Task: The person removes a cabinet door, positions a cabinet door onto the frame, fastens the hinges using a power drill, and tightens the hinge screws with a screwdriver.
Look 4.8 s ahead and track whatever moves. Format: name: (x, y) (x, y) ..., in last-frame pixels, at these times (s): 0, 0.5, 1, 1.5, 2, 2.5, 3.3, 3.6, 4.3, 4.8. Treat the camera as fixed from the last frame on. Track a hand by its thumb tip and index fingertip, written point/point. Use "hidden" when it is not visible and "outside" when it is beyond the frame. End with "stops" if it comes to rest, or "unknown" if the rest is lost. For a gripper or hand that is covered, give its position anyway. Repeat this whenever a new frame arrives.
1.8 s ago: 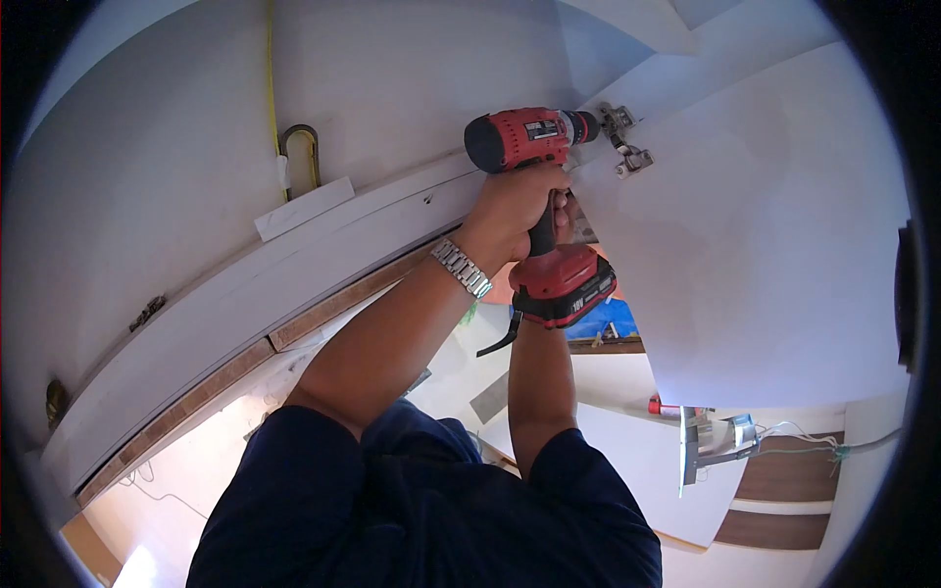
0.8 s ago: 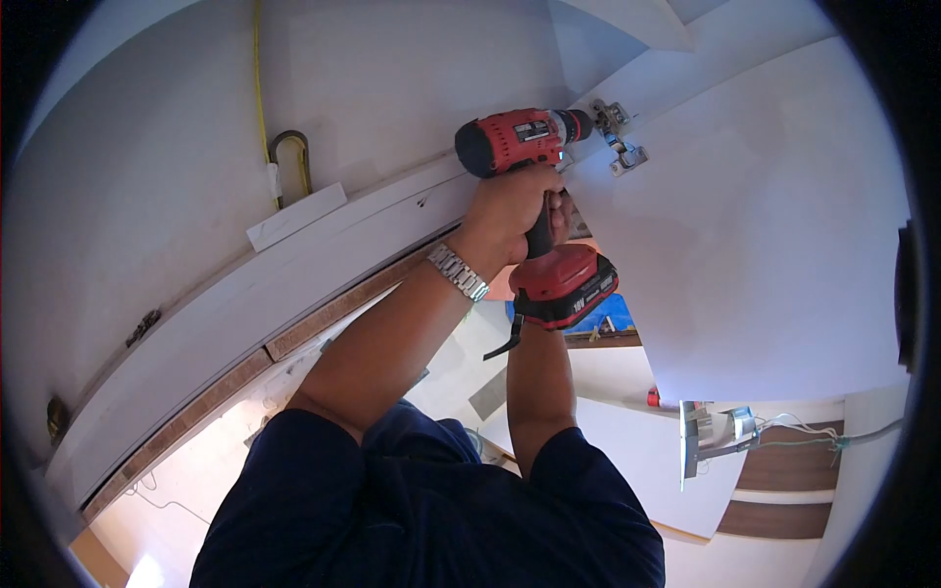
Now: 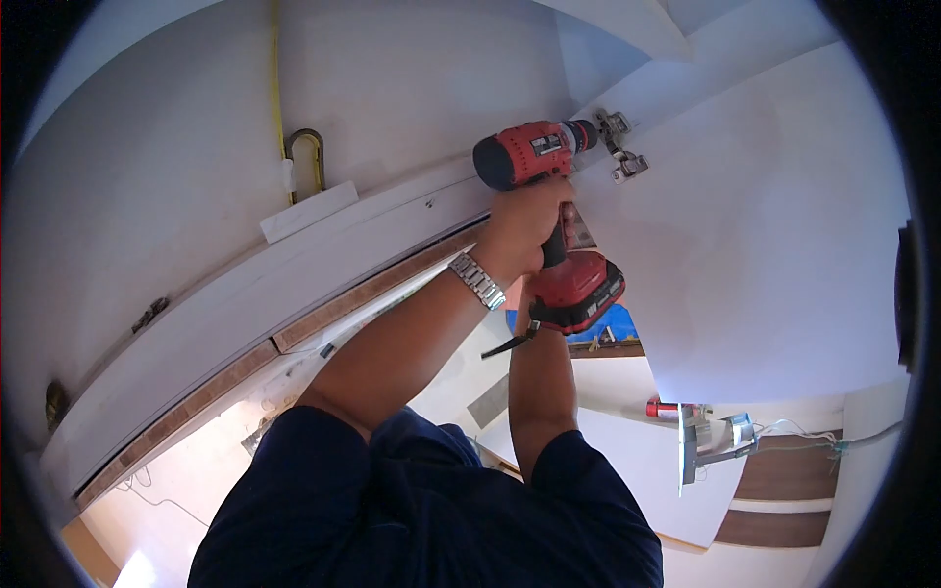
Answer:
red cordless drill: (547, 209) (552, 218) (526, 248) hidden hidden hidden hidden hidden hidden hidden
white cabinet door with wood panel: (750, 232) (750, 232) (750, 232) (750, 232) (750, 232) (750, 232) (750, 232) (874, 272) stops
left hand: (573, 192)/(568, 191) (568, 192)/(560, 201) (563, 228)/(555, 235) unknown
right hand: (554, 198)/(559, 194) (556, 200)/(563, 192) (545, 197)/(560, 185) (561, 192)/(577, 181) (550, 192)/(576, 178) (551, 193)/(577, 177) (552, 196)/(581, 183) (637, 282)/(641, 273) (648, 287)/(646, 278) (645, 285)/(637, 277)

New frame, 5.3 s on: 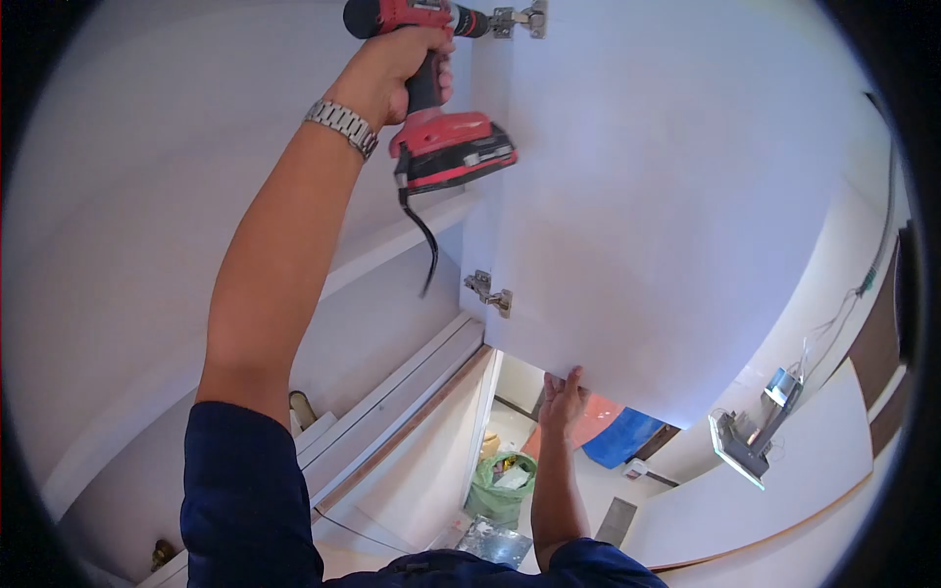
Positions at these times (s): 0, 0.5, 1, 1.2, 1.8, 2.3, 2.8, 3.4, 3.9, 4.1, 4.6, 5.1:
red cordless drill: (425, 85) (353, 183) (158, 471) (121, 520) hidden hidden hidden outside (180, 568) (128, 573) (31, 299) (81, 289)
white cabinet door with wood panel: (669, 191) (658, 211) (667, 307) (662, 358) (435, 389) (400, 273) (361, 295) (280, 409) (241, 366) (239, 341) (251, 321) (310, 305)
left hand: (454, 45)/(451, 51) (393, 92)/(390, 101) (110, 389)/(161, 329) (69, 472)/(95, 390) unknown
right hand: (578, 370)/(580, 364) (604, 390)/(603, 382) (578, 431)/(577, 421) (547, 452)/(548, 442) (458, 472)/(462, 447) (432, 457)/(429, 436) (416, 465)/(422, 440) (389, 477)/(419, 438) stops

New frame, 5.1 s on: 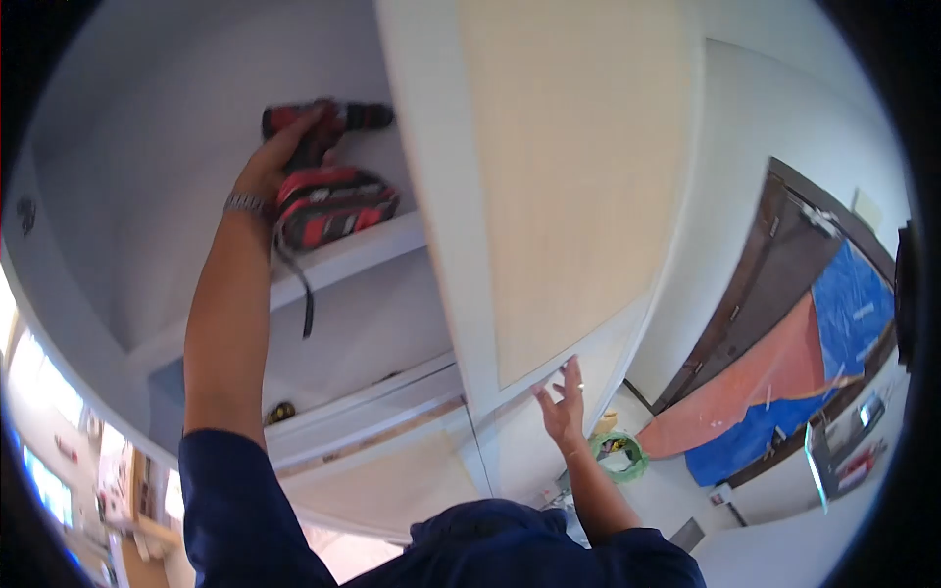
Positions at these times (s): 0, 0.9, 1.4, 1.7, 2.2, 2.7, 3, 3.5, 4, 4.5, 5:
red cordless drill: (313, 156) (312, 188) stops
white cabinet door with wood panel: (573, 162) (564, 129) (558, 130) (554, 128) (530, 117) (527, 119) (522, 121) (534, 128) (523, 124) (504, 152) (504, 152)
left hand: (322, 105)/(332, 111) (429, 66)/(418, 90) (438, 74)/(429, 92) (437, 71)/(431, 85) (425, 96)/(422, 102) (474, 200)/(447, 176) (477, 239)/(442, 212) (366, 297)/(356, 278) (267, 276)/(260, 270) (268, 277)/(252, 262) (270, 276)/(248, 261)
right hand: (535, 390)/(575, 357) (501, 403)/(566, 367) (494, 401)/(563, 364) (486, 405)/(564, 363) (488, 405)/(565, 362) (512, 406)/(558, 363) (524, 409)/(568, 363) (514, 409)/(555, 360) (520, 409)/(554, 362) (554, 391)/(582, 351) (618, 320)/(646, 306)

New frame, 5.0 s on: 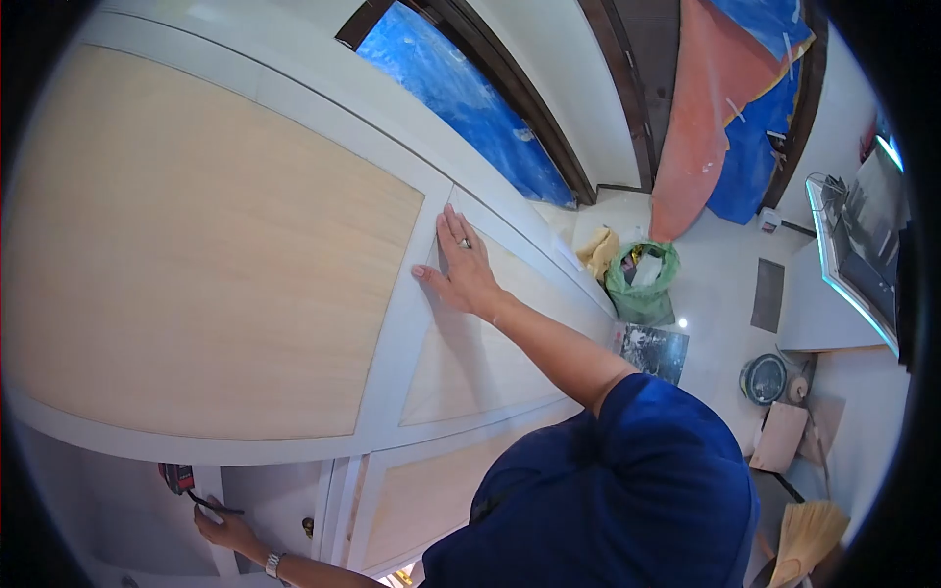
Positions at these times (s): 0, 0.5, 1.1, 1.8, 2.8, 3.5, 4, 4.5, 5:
white cabinet door with wood panel: (206, 257) (206, 257) (206, 257) (216, 274) (202, 271) (180, 260) (167, 251) (419, 4) outside
left hand: (207, 501)/(195, 504) (206, 499)/(197, 507) (208, 500)/(196, 506) (346, 450)/(328, 437) (366, 468)/(355, 459) (384, 490)/(374, 481) (424, 517)/(413, 507) (479, 559)/(473, 531) (217, 565)/(207, 554)
right hand: (422, 271)/(446, 216) (432, 255)/(457, 201) (422, 353)/(431, 316) (387, 430)/(402, 368) (413, 369)/(415, 342) (413, 364)/(409, 341) (449, 368)/(468, 316) (506, 343)/(511, 314) (564, 272)/(564, 261)

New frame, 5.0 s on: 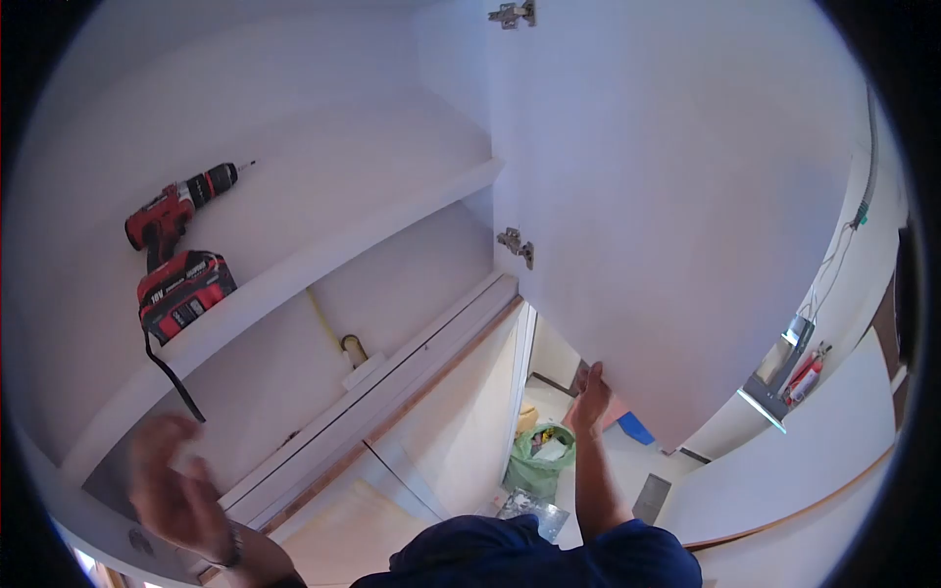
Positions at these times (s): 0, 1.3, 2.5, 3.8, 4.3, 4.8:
white cabinet door with wood panel: (684, 191) (652, 166) (659, 145) stops
stubby yellow and black screwdriver: (206, 497) (206, 497) hidden (490, 270) (489, 265) hidden
left hand: (192, 452)/(176, 425) (101, 366)/(95, 357) (199, 481)/(194, 470) (496, 274)/(488, 265) (496, 271)/(488, 263) (498, 274)/(492, 270)
right hand: (597, 365)/(591, 363) (605, 319)/(615, 315) (492, 292)/(521, 279) (506, 293)/(513, 285) stops

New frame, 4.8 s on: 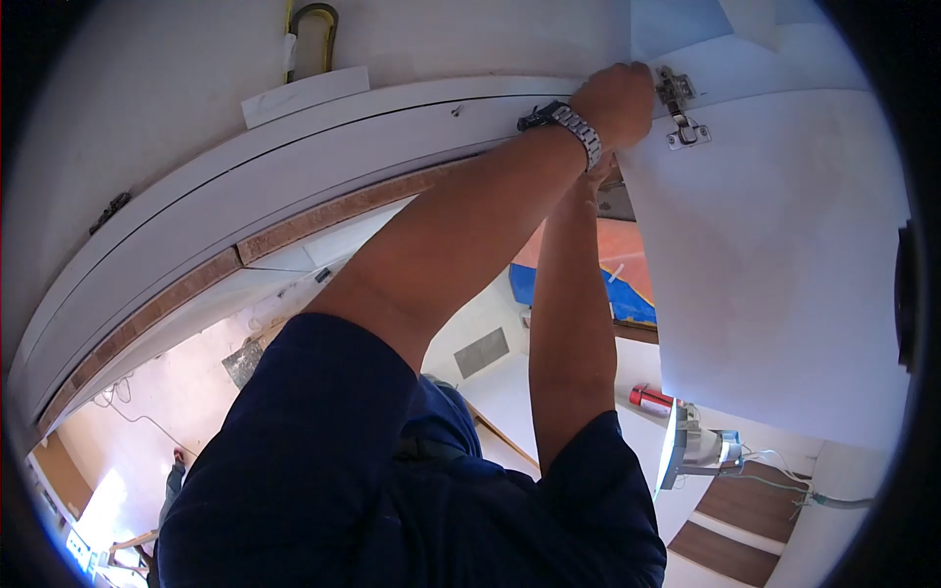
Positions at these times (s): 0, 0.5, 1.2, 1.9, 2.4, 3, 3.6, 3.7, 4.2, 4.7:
left hand: (635, 106)/(627, 91) (643, 98)/(627, 100) (636, 104)/(624, 105) (642, 65)/(640, 83) unknown
right hand: (599, 113)/(600, 110) (600, 114)/(601, 108) (603, 116)/(602, 107) (605, 114)/(621, 123) (601, 113)/(626, 127) (597, 112)/(618, 126) (597, 116)/(626, 134) stops

